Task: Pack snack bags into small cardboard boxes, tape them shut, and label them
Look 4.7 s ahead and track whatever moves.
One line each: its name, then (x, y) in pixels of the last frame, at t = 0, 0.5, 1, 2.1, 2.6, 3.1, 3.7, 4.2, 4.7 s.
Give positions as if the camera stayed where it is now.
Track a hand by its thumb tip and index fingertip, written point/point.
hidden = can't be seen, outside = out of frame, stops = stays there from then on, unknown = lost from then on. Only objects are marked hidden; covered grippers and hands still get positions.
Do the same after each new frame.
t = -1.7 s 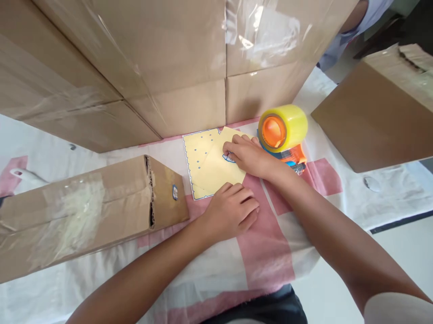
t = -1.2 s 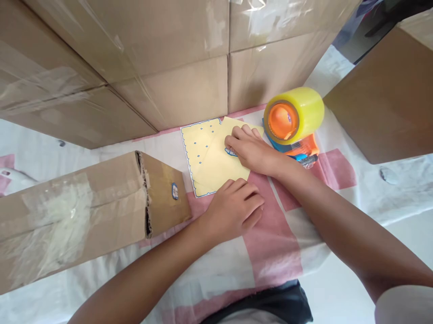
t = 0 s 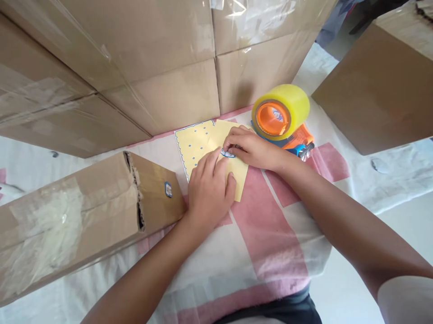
yellow sheet with labels: (229, 164) (230, 165) (234, 164) (240, 193) (237, 198) (222, 164) (216, 175) (215, 177) (205, 164)
small blue-edged white label: hidden hidden hidden hidden hidden (225, 149) (222, 164) (218, 169) (213, 174)
left hand: (231, 176)/(233, 168) (227, 175)/(228, 158) (228, 176)/(229, 158) (236, 180)/(222, 160) (225, 175)/(212, 153) (222, 168)/(209, 148) (222, 177)/(222, 167) (219, 181)/(220, 176) (220, 184)/(218, 180)
right hand: (229, 149)/(226, 154) (229, 148)/(227, 153) (228, 151)/(226, 156) (248, 134)/(236, 136) (236, 166)/(236, 170) (229, 156)/(235, 160) (222, 155)/(251, 168) (221, 157)/(252, 174) (217, 169)/(250, 187)

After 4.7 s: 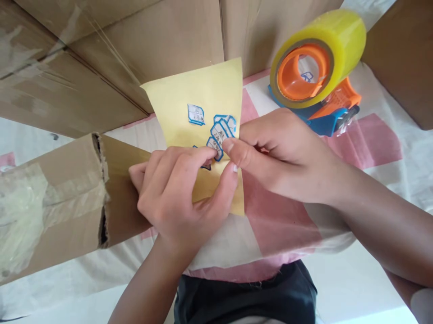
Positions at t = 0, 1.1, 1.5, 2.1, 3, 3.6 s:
taped small cardboard box: (68, 202) (68, 202) (68, 202) (80, 206) outside hidden
yellow sheet with labels: (203, 135) (235, 166) stops
small blue-edged white label: (214, 149) (225, 219) (165, 299) (162, 185) outside hidden
left hand: (225, 164)/(222, 159) (206, 218)/(220, 215) (162, 299)/(165, 302) outside unknown
right hand: (220, 143)/(267, 167) (239, 109)/(241, 119) (180, 277)/(196, 278) (161, 187)/(163, 176) outside/(188, 273) unknown

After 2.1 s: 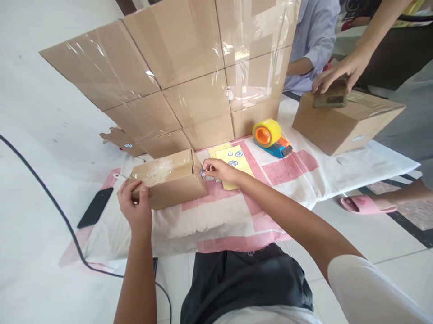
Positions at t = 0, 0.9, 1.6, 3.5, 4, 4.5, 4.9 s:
taped small cardboard box: (168, 180) (186, 199) (293, 195) hidden (283, 88) hidden hidden
small blue-edged white label: (203, 174) (220, 214) hidden hidden hidden hidden hidden
right hand: (203, 174)/(203, 171) (215, 229)/(220, 173) (328, 235)/(388, 179) unknown

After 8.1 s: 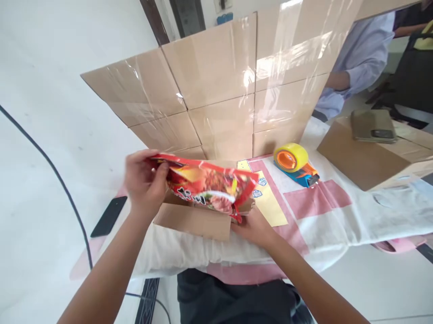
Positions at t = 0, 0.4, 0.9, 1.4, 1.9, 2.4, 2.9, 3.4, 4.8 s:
small cardboard box with torn flaps: hidden (199, 203) (203, 202) (201, 194) (202, 193) (195, 184) (192, 181) stops
red snack bag: (205, 186) (204, 199) (201, 196) (201, 196) hidden hidden hidden hidden hidden
tape dispenser with yellow roll: (294, 164) (294, 164) (294, 164) (294, 164) (294, 164) (294, 164) (288, 170) (281, 176) (291, 172)
left hand: (164, 165)/(153, 155) (177, 191)/(178, 193) (173, 217)/(163, 187) (176, 214)/(161, 190) (214, 209)/(209, 191) (210, 190)/(203, 177) (251, 196)/(244, 190) (278, 198)/(280, 196) (299, 204)/(297, 212)

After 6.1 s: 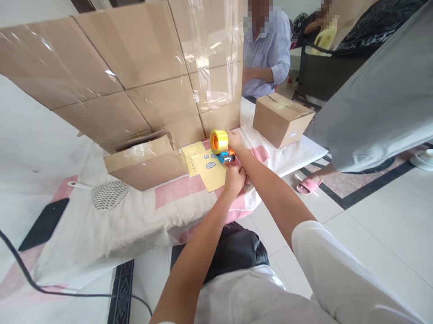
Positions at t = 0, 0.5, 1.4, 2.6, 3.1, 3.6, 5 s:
strip of clear tape: (232, 166) (213, 173) (168, 186) (142, 219) (146, 199) (126, 198) (134, 201)
left hand: (249, 167)/(248, 172) (219, 172)/(223, 178) (192, 188)/(169, 166) (179, 207)/(164, 178) (177, 204)/(155, 173) (163, 209)/(129, 181) (162, 214)/(134, 185)

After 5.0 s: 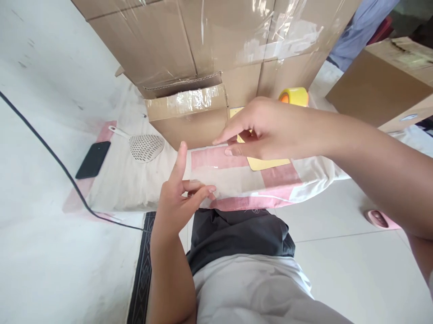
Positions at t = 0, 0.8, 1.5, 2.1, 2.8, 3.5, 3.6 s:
small cardboard box with torn flaps: (188, 113) (188, 113) (188, 113) (196, 112) (191, 114) (199, 102) (199, 102)
strip of clear tape: (216, 167) (192, 134) (180, 76) (186, 78) (197, 83) (209, 81) (209, 81)
left hand: (212, 186)/(184, 143) (204, 151)/(207, 165) (188, 96)/(189, 113) (193, 105)/(181, 114) (206, 125)/(200, 108) (227, 122)/(224, 103) (255, 137)/(252, 129)
right hand: (226, 151)/(233, 160) (212, 132)/(228, 137) (197, 84)/(204, 85) (200, 99)/(207, 96) (208, 83)/(205, 73) (259, 115)/(256, 113) (261, 114)/(258, 114)

